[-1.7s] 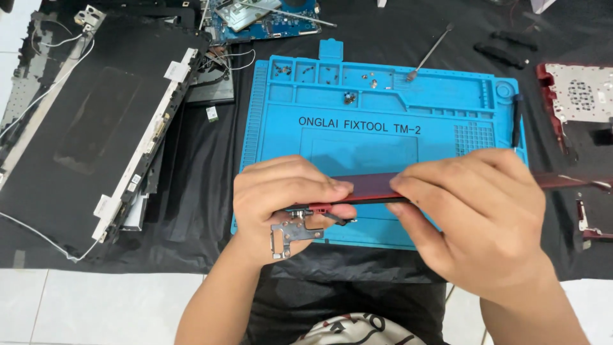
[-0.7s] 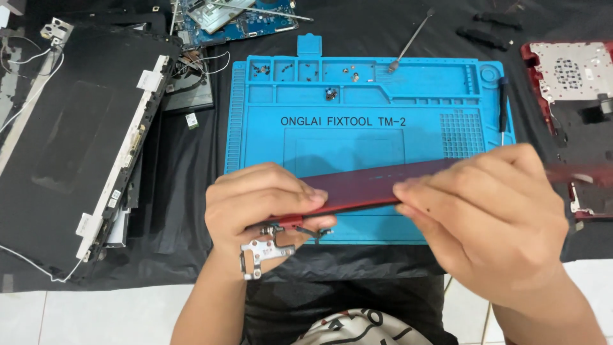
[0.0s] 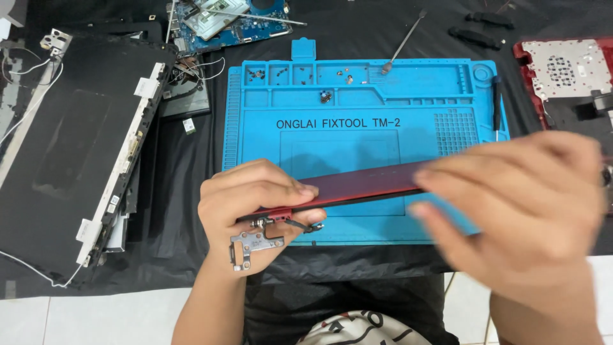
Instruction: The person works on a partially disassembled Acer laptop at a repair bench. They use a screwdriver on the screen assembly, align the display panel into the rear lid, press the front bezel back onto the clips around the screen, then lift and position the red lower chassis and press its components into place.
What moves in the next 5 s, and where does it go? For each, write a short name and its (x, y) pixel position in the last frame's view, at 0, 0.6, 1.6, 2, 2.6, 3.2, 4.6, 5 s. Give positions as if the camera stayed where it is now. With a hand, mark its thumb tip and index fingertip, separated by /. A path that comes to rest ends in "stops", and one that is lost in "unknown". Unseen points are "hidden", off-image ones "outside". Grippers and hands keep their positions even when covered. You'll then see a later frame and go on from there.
Acer laptop screen assembly with red lid: (402, 182) (412, 188) (366, 154) (365, 178) (366, 185) stops
left hand: (318, 217)/(309, 192) (313, 206)/(304, 193) (265, 163)/(277, 160) (279, 175)/(267, 157) (283, 186)/(265, 169) (304, 195)/(289, 165) (314, 163)/(302, 125) (318, 166)/(311, 125)
right hand: (417, 193)/(426, 182) (358, 209)/(361, 192) (469, 162)/(473, 137) (459, 184)/(468, 167) (441, 199)/(464, 170) (432, 197)/(446, 167) (432, 199)/(444, 178) (435, 197)/(449, 171)

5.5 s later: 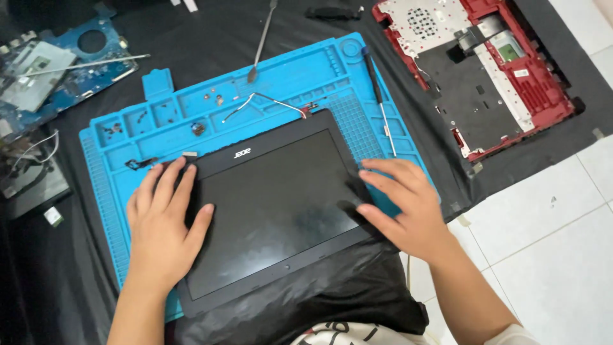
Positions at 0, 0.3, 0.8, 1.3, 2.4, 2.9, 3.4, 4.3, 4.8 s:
red laptop palmrest chassis: (474, 69) (474, 69) (474, 69) (477, 67) (487, 61) (500, 65) (455, 115) (342, 240) (349, 267)
left hand: (209, 209)/(190, 169) (210, 208)/(191, 168) (209, 205)/(191, 166) (209, 204)/(192, 167) (210, 206)/(191, 169) (210, 204)/(192, 167) (217, 235)/(196, 193) (222, 272)/(192, 216) (201, 238)/(212, 198)
right hand: (361, 207)/(366, 174) (472, 152)/(499, 131) (524, 128)/(563, 108) (551, 119)/(596, 94) (566, 86)/(594, 87) (602, 81)/(607, 53) unknown

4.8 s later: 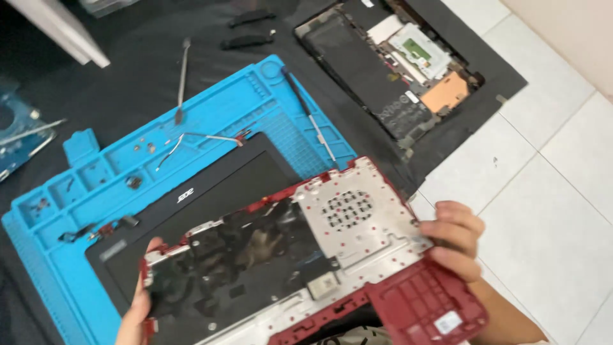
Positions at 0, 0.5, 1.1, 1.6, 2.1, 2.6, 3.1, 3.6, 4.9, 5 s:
red laptop palmrest chassis: (306, 273) (269, 280) (195, 277) (174, 233) (166, 198) (207, 246) (206, 248) (209, 244) (191, 255) (191, 255)
left hand: (151, 294)/(159, 250) outside/(136, 309) outside outside (1, 344)/outside outside (273, 319)/(235, 281) (310, 261)/(290, 223) outside/(139, 311) outside/(139, 310)
right hand: (415, 265)/(437, 250) (357, 245)/(357, 245) (297, 222)/(283, 204) (305, 175)/(269, 151) (275, 130)/(248, 115) (306, 193)/(286, 189) (282, 178)/(264, 163) (266, 156)/(242, 141) (75, 227)/(34, 242) (70, 230)/(39, 245)

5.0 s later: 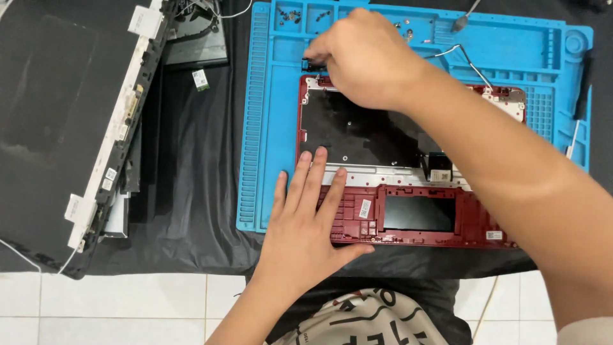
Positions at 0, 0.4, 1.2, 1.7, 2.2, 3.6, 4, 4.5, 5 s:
left hand: (370, 251)/(342, 168) (368, 247)/(339, 170) (348, 162)/(321, 95) (338, 119)/(325, 65) (339, 123)/(333, 70) (339, 125)/(333, 75) stops
right hand: (340, 56)/(308, 48) (329, 118)/(309, 87) (363, 71)/(345, 55) (351, 77)/(343, 68) (343, 86)/(346, 78) (345, 89)/(347, 79) (345, 86)/(348, 76) (343, 90)/(348, 79) (351, 87)/(357, 77)

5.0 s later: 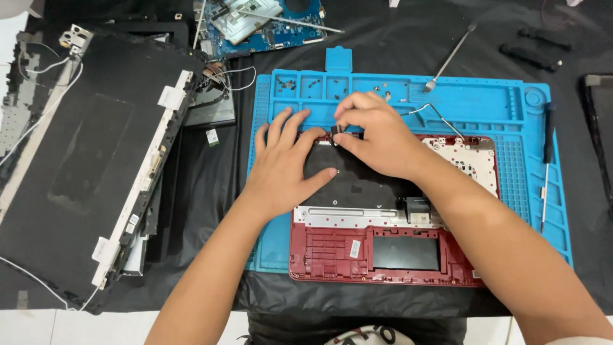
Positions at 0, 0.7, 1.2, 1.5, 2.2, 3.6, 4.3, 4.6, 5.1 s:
left hand: (333, 175)/(321, 134) (332, 174)/(322, 133) (318, 159)/(317, 136) (317, 157)/(321, 141) (317, 161)/(319, 142) (316, 162)/(321, 149) (317, 156)/(315, 143) (310, 150)/(313, 142) (311, 143)/(310, 140)
right hand: (338, 141)/(342, 133) (330, 139)/(334, 135) (330, 153)/(331, 138) (327, 157)/(328, 138) (320, 145)/(329, 139) (485, 77)/(478, 74) (445, 147)/(451, 134) stops

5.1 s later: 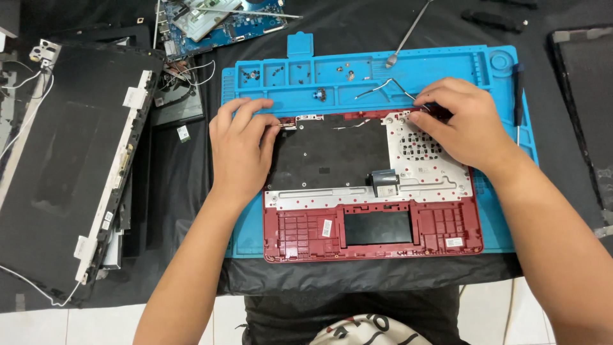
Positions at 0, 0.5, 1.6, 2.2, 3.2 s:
flat black laptop battery: (591, 110) (591, 110) outside outside outside
left hand: (276, 129)/(274, 125) (271, 150)/(272, 136) (308, 181)/(310, 158) (308, 182)/(310, 158) (280, 180)/(282, 162)
right hand: (413, 117)/(417, 104) (413, 120)/(421, 105) (608, 188)/outside outside outside

